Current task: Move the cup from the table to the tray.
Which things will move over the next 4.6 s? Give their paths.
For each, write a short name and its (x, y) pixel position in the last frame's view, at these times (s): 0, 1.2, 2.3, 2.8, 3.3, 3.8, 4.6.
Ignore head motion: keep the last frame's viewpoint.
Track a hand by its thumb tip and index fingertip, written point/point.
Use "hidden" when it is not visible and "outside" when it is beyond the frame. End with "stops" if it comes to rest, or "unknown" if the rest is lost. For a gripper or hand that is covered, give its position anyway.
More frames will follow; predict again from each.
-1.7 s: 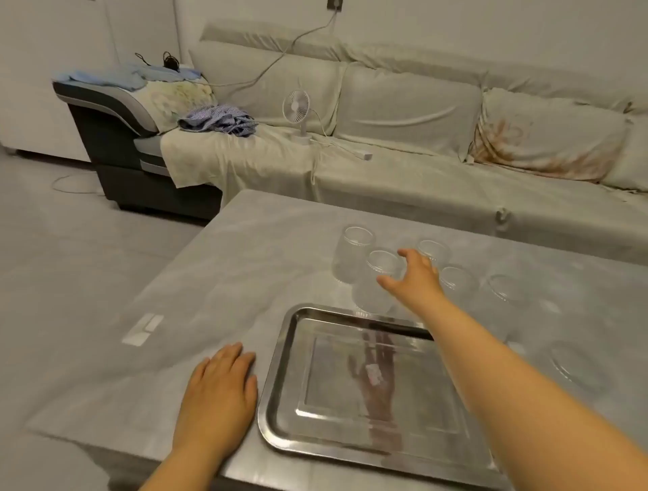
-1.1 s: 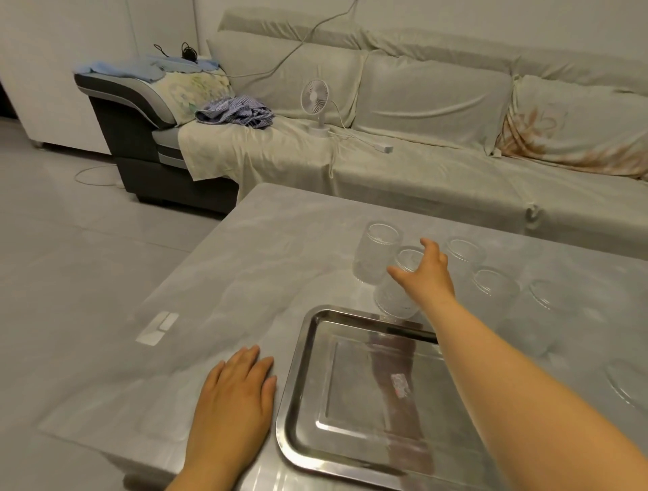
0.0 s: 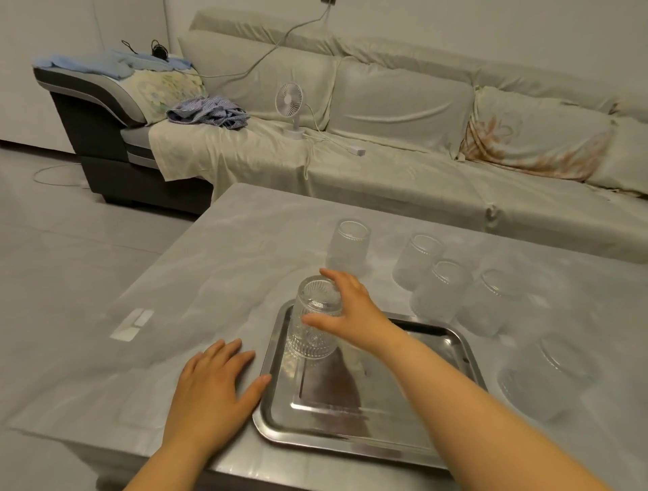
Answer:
clear ribbed glass cup: (441, 291) (451, 271) (385, 329) stops
clear ribbed glass cup: (545, 378) (545, 378) (545, 378) (545, 380) (495, 337) (445, 346) (445, 340)
left hand: (268, 369)/(257, 339) (272, 388)/(262, 361) (270, 390)/(260, 365) (268, 391)/(258, 369) stops
right hand: (300, 314)/(317, 265) (437, 267)/(467, 228) (458, 309)/(478, 282) (518, 351)/(552, 323) (478, 327)/(502, 285) (424, 336)/(435, 294) (488, 294)/(521, 271)

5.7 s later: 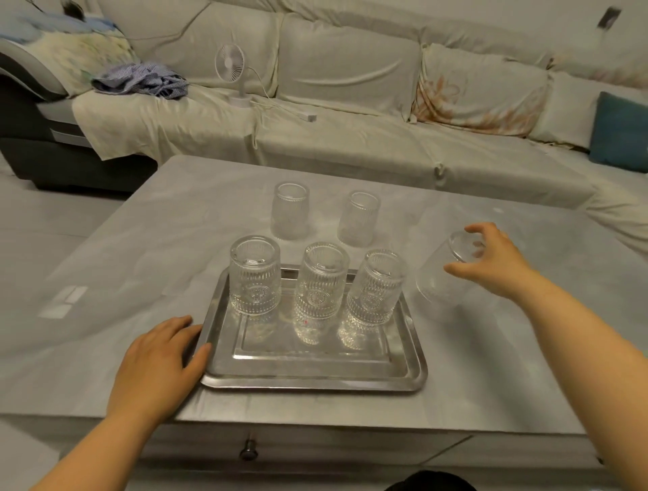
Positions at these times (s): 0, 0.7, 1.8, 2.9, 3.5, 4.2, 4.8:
clear ribbed glass cup: (450, 267) (377, 334) (385, 330) stops
clear ribbed glass cup: (358, 218) (358, 218) (358, 218) (363, 196) (320, 301) (312, 330) (319, 329)
left hand: (206, 345)/(201, 325) (207, 342)/(202, 323) (200, 329)/(200, 304) (198, 327)/(201, 304) (200, 329)/(200, 305) (201, 330)/(201, 306) (197, 328)/(196, 300)
right hand: (441, 266)/(460, 229) (372, 343)/(368, 285) (357, 217)/(369, 195) (353, 194)/(376, 168) (317, 317)/(323, 260) (300, 331)/(309, 274) (282, 199)/(302, 172)

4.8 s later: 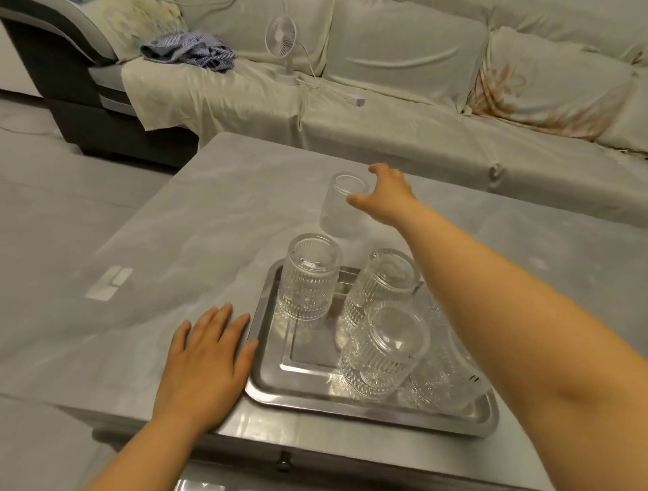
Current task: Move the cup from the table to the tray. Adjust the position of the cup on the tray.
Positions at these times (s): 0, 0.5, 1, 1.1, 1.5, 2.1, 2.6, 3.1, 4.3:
clear ribbed glass cup: (309, 276) (309, 276) (309, 276) (309, 276) (309, 276) (309, 276) (309, 276) (318, 274) (350, 283)
clear ribbed glass cup: (344, 205) (343, 204) (381, 154) (379, 189) (322, 320) (295, 338) (297, 335) (306, 337) (335, 347)
left hand: (248, 335)/(245, 299) (246, 339)/(246, 299) (247, 334)/(249, 308) (243, 335)/(253, 312) (241, 336)/(249, 313) (242, 335)/(247, 311) (242, 337)/(245, 314) (304, 283)/(290, 255) (305, 322)/(316, 295)
right hand: (346, 194)/(369, 164) (331, 200)/(353, 170) (375, 154)/(428, 101) (378, 188)/(432, 118) (311, 343)/(328, 262) (279, 352)/(302, 270) (516, 375)/(512, 344) (498, 390)/(492, 362) (498, 392)/(489, 362)

